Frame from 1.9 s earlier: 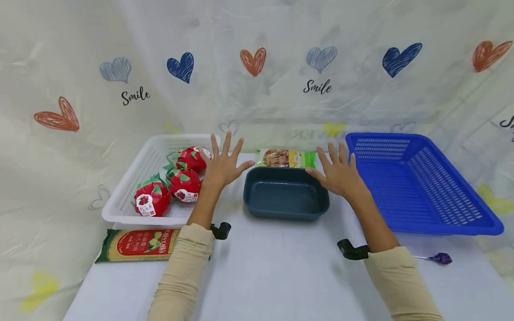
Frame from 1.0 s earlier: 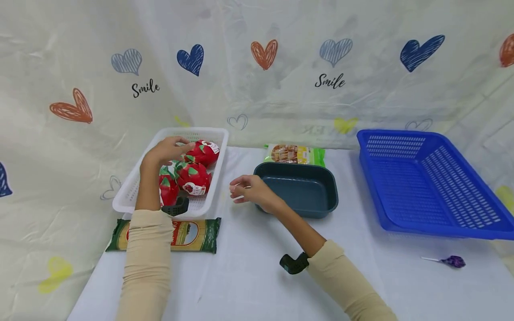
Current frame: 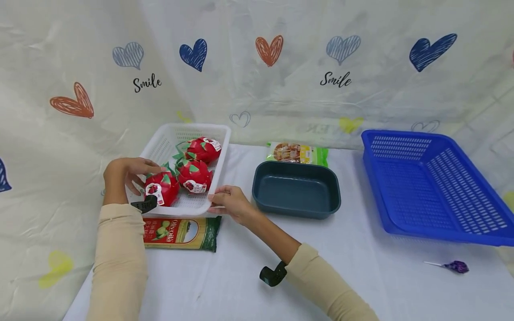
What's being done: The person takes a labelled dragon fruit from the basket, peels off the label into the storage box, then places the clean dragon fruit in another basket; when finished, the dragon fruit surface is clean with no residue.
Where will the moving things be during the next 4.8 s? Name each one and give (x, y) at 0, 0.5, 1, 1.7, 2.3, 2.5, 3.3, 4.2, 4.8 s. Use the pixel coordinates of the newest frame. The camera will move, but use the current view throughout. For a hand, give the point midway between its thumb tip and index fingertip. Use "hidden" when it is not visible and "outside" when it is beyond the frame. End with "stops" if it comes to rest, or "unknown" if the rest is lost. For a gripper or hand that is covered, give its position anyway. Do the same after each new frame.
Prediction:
red dragon fruit: (162, 189) (163, 189) (164, 188) (161, 186) (156, 168) (162, 162) (211, 154) (256, 236) (269, 239)
white and red fruit label: (154, 193) (156, 194) (157, 194) (154, 193) (148, 177) (154, 172) (206, 167) (259, 250) (274, 249)
left hand: (167, 170) (169, 177) (171, 178) (168, 174) (165, 155) (172, 148) (210, 136) (250, 215) (260, 213)
right hand: (216, 195) (216, 196) (216, 196) (216, 196) (216, 196) (218, 197) (263, 185) (290, 195) (290, 208)

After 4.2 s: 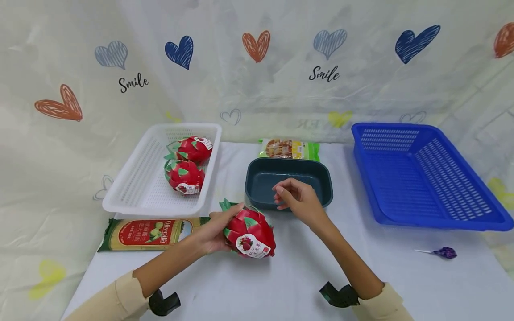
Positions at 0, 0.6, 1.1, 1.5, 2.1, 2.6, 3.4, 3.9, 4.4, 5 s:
red dragon fruit: (249, 232) (262, 235) (275, 234) stops
white and red fruit label: (252, 246) (267, 244) (289, 242) (288, 242) (288, 241) (288, 241) (288, 243) (288, 245) (289, 247) (301, 250)
left hand: (243, 212) (253, 209) (258, 212) (270, 214) (282, 219) stops
right hand: (281, 191) (282, 203) (297, 203) (300, 222) (296, 234) (296, 234) (297, 238) (296, 238) (296, 240) (311, 241)

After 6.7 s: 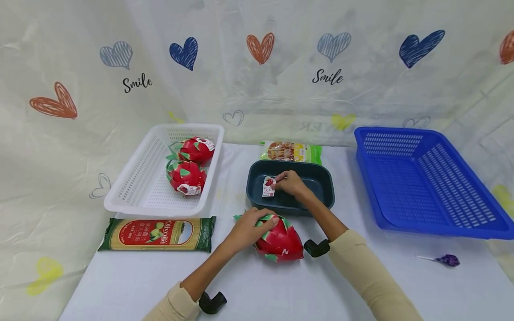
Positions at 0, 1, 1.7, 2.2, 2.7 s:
left hand: (283, 221) (283, 222) (277, 221) (262, 233) (268, 228)
right hand: (281, 184) (279, 187) (277, 191) (281, 189) (300, 173)

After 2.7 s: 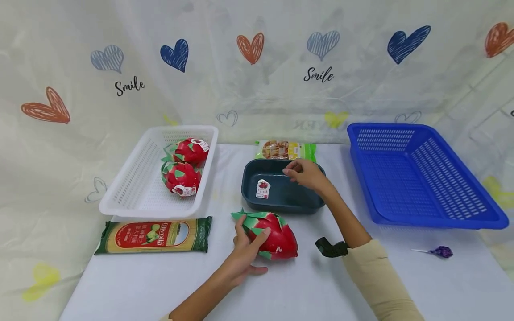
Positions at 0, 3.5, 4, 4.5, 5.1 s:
red dragon fruit: (272, 236) hidden hidden (409, 170) (423, 171)
right hand: (294, 171) (506, 196) stops

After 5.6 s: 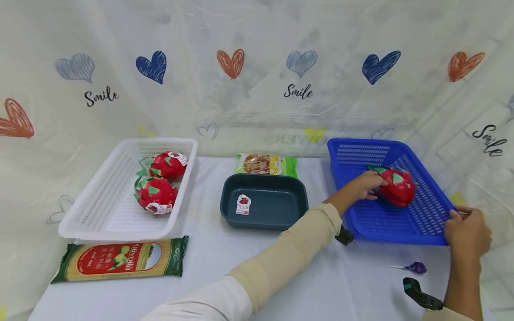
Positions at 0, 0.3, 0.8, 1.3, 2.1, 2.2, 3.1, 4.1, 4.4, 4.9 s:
red dragon fruit: (396, 187) (394, 187) (383, 188) (394, 188) stops
left hand: (394, 179) (390, 178) (386, 181) (398, 188) (392, 181) (392, 181) (376, 226) (270, 241) (243, 222) (193, 174)
right hand: (473, 212) (472, 213) (472, 212) (472, 212) (471, 212) (473, 212) (473, 216) (477, 205) (435, 177) (300, 173)

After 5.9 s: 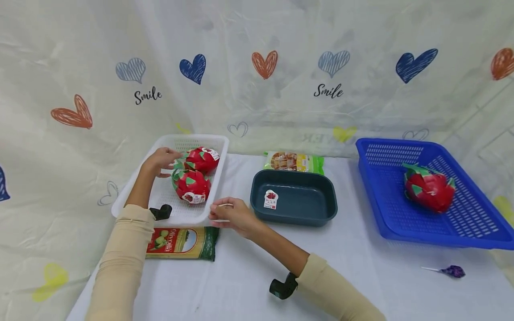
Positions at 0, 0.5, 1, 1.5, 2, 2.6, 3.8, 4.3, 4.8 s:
red dragon fruit: (192, 185) (192, 186) (193, 187) (193, 189) (188, 189) (177, 180) (242, 247) (253, 251) (269, 248)
left hand: (185, 156) (194, 177) (198, 176) (199, 181) (193, 183) (185, 170) (257, 228) (262, 227) (270, 228)
right hand: (218, 206) (215, 206) (215, 206) (215, 206) (215, 207) (222, 203) (287, 191) (295, 197) (298, 207)

